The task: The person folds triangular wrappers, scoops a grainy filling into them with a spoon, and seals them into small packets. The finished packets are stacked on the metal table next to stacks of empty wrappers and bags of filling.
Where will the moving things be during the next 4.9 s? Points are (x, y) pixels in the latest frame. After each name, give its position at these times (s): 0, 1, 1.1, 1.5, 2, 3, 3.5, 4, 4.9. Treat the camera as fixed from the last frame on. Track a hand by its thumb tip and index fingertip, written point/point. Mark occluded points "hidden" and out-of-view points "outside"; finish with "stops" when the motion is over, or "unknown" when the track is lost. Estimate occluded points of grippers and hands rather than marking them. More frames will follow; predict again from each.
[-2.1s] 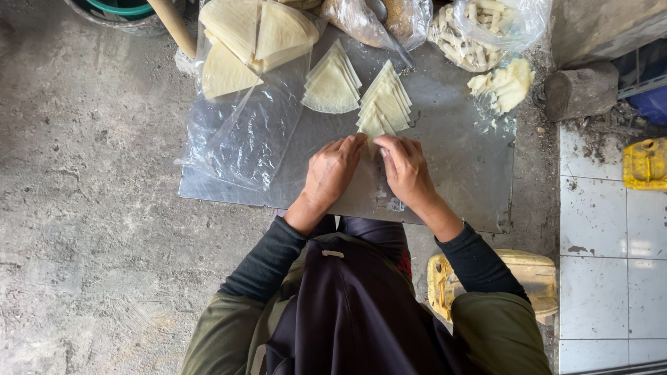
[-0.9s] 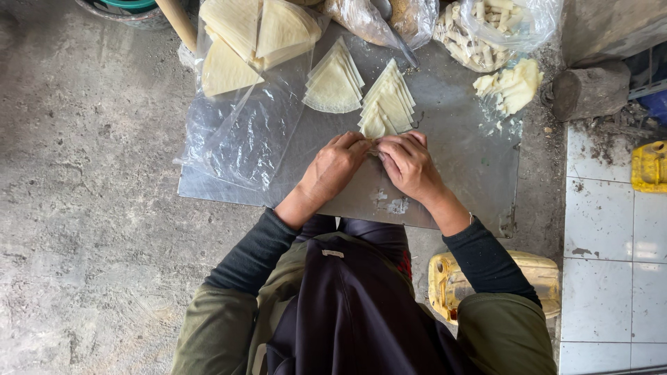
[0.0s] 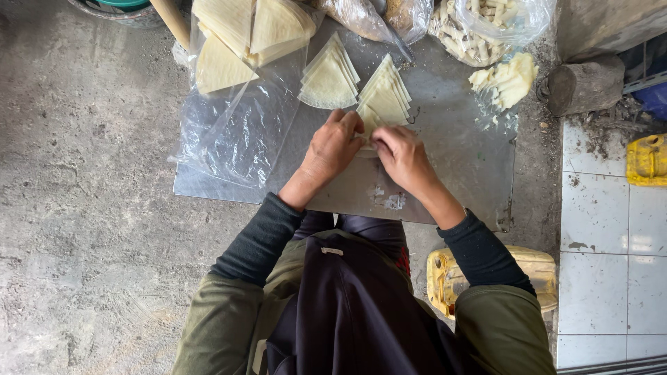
triangular pastry wrapper: (369, 129) (366, 131) (367, 131) (366, 126) (368, 130) (376, 105) (492, 17) (446, 58) hidden
triangular pastry wrapper: hidden hidden hidden hidden hidden hidden (390, 106) (408, 110) (385, 128)
metal spoon: (395, 36) (395, 36) (395, 36) (395, 36) (395, 36) (395, 36) (395, 36) (395, 36) (407, 10)
left hand: (360, 140)/(356, 128) (361, 143)/(357, 135) (361, 139)/(358, 133) (360, 132)/(357, 128) (361, 131)/(359, 127) (371, 141)/(363, 111) (381, 130)/(367, 98) (400, 111)/(395, 107) (370, 133)/(364, 125)
right hand: (374, 143)/(373, 136) (371, 144)/(372, 133) (372, 143)/(375, 135) (374, 136)/(374, 126) (378, 136)/(374, 127) (381, 112)/(380, 101) (497, 21)/(498, 16) (452, 63)/(450, 55) (414, 14)/(416, 1)

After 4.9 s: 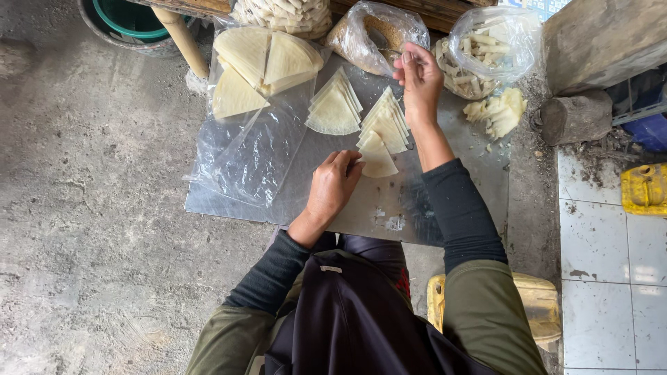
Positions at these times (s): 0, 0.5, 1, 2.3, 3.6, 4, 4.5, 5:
metal spoon: (394, 57) (397, 60) (416, 71) (408, 163) (387, 73) stops
left hand: (362, 163)/(357, 155) (361, 164)/(357, 156) (358, 163)/(353, 155) (348, 163)/(346, 153) (355, 167)/(355, 160) (354, 169)/(355, 162) (359, 171)/(360, 165) (361, 177)/(363, 168)
right hand: (403, 58)/(405, 47) (409, 62)/(405, 58) (453, 86)/(450, 79) (439, 171)/(430, 166) (384, 181)/(388, 168) (384, 178)/(387, 174) (389, 173)/(384, 168) (373, 175)/(377, 166)

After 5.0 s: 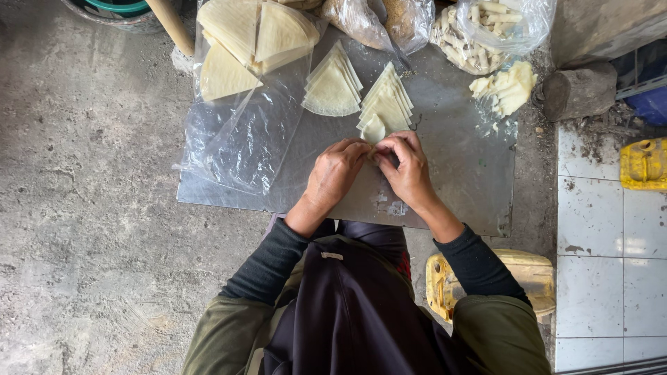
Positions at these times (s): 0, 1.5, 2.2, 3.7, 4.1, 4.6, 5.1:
triangular pastry wrapper: (372, 139) (371, 147) (369, 148) (367, 143) (368, 138) (362, 154) (365, 142)
left hand: (364, 157)/(366, 148) (364, 152)/(363, 145) (356, 155)/(355, 151) (363, 145)/(358, 138) (351, 145)/(360, 134) (348, 158)/(355, 143) (355, 147)/(359, 135)
right hand: (376, 156)/(380, 146) (378, 157)/(379, 147) (366, 166)/(372, 158) (376, 150)/(375, 145) (378, 147)/(377, 142) (358, 168)/(368, 136) (373, 148)/(372, 135)

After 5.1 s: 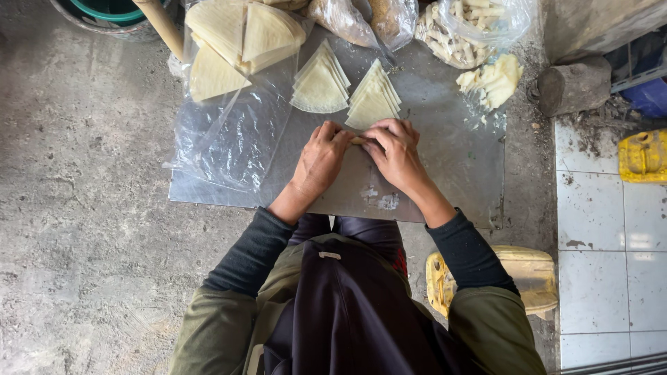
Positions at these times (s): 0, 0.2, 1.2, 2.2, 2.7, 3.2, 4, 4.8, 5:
triangular pastry wrapper: (357, 140) (362, 135) (357, 124) hidden hidden hidden hidden hidden hidden
triangular pastry wrapper: hidden hidden hidden (403, 90) (354, 126) stops
metal spoon: (379, 41) (379, 41) (379, 41) (379, 41) (379, 41) (379, 28) (394, 23) (392, 132) (390, 136)
left hand: (348, 145)/(351, 133) (355, 140)/(353, 128) (351, 120)/(345, 115) (345, 110)/(344, 100) (337, 130)/(330, 118) (332, 135)/(328, 130) stops
right hand: (366, 145)/(365, 133) (368, 140)/(371, 132) (358, 132)/(361, 121) (396, 101)/(396, 99) (360, 116)/(366, 107) (379, 44)/(393, 23) (418, 28)/(410, 25) (428, 137)/(417, 132) (418, 149)/(409, 143)

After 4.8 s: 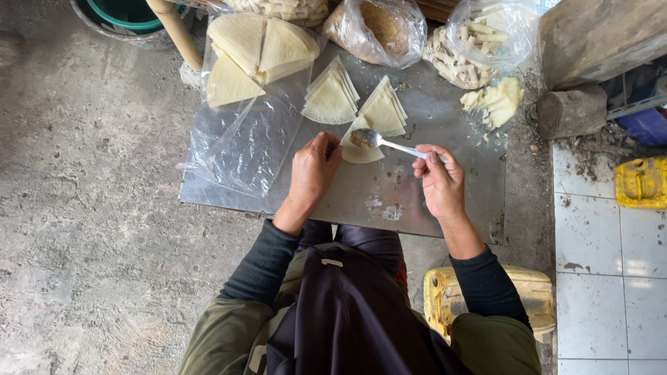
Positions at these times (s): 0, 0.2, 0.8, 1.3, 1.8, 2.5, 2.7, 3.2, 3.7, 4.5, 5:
triangular pastry wrapper: (361, 145) (360, 144) (359, 144) (361, 143) (359, 142) (358, 135) (358, 134) (358, 134) (358, 160) stops
metal spoon: (399, 148) (397, 152) (423, 101) (396, 54) stops
left hand: (339, 147)/(334, 143) (338, 147)/(333, 143) (339, 148)/(333, 143) (342, 143)/(340, 135) (345, 151)/(344, 143) (350, 155)/(352, 145) (349, 155)/(352, 146) (348, 156)/(352, 147) (350, 174)/(349, 169) (349, 171)/(347, 165) (348, 170)/(346, 162)
right hand: (433, 155)/(423, 149) (423, 166)/(414, 160) (446, 123)/(442, 112) (408, 102)/(424, 72) (377, 156)/(378, 150) (367, 150)/(365, 140) (365, 154)/(363, 144) (365, 160)/(364, 149) (367, 174)/(365, 170) (358, 171)/(359, 166) (357, 169)/(359, 165)

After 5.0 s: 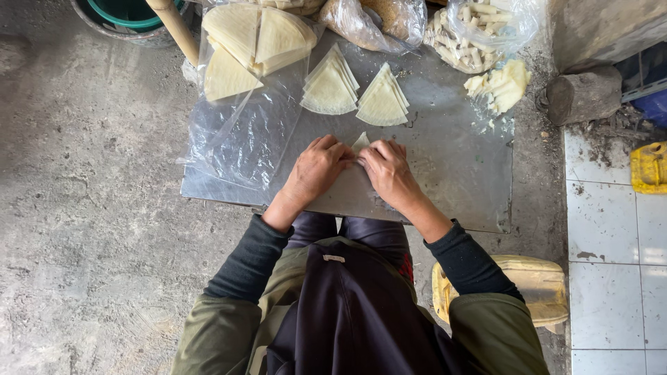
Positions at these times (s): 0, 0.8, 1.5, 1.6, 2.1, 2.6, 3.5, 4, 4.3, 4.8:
triangular pastry wrapper: (361, 149) (360, 144) (360, 150) (361, 153) (355, 140) (377, 121) hidden hidden hidden hidden
triangular pastry wrapper: hidden hidden hidden hidden hidden hidden (380, 90) (380, 90) (378, 88) (423, 74)
left hand: (350, 163)/(348, 154) (349, 146)/(344, 141) (346, 157)/(347, 151) (347, 161)/(347, 156) (342, 148)/(347, 135) (343, 120)/(340, 108) (357, 136)/(355, 111) (359, 132)/(354, 108) (359, 130)/(353, 104) (359, 128)/(354, 102)
right hand: (360, 161)/(362, 157) (366, 154)/(365, 147) (368, 158)/(366, 151) (370, 167)/(367, 158) (355, 154)/(360, 120) (382, 124)/(382, 116) (375, 119)/(374, 114) (371, 120)/(373, 115) (381, 101)/(384, 101) (449, 63)/(448, 68)

